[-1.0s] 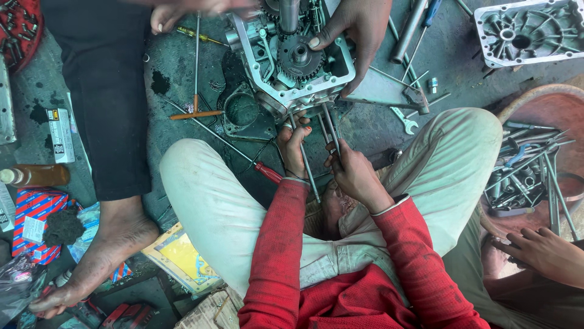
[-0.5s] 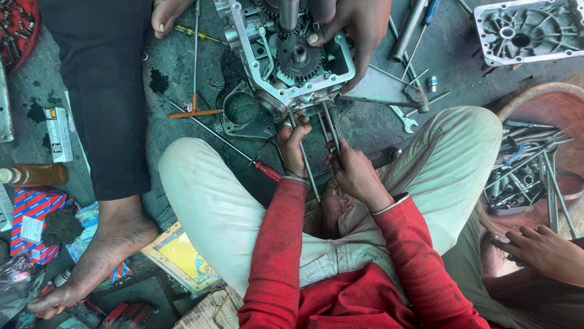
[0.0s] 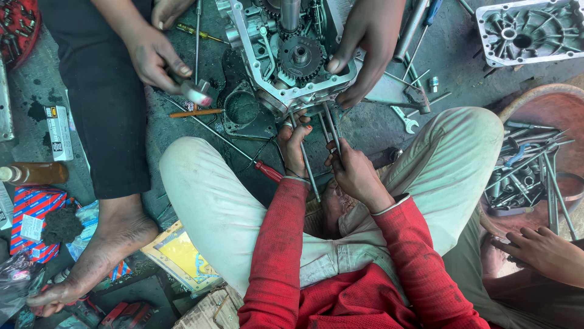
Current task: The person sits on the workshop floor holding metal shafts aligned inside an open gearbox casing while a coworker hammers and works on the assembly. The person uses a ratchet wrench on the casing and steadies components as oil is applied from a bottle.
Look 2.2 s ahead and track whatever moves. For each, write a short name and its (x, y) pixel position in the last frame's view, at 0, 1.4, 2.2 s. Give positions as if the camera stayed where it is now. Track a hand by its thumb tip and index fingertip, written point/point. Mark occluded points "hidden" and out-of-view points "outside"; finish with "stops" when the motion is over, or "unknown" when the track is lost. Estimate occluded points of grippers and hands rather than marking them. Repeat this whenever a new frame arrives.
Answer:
left hand: (305, 124)/(306, 108) (307, 123)/(308, 105) (312, 111)/(312, 107)

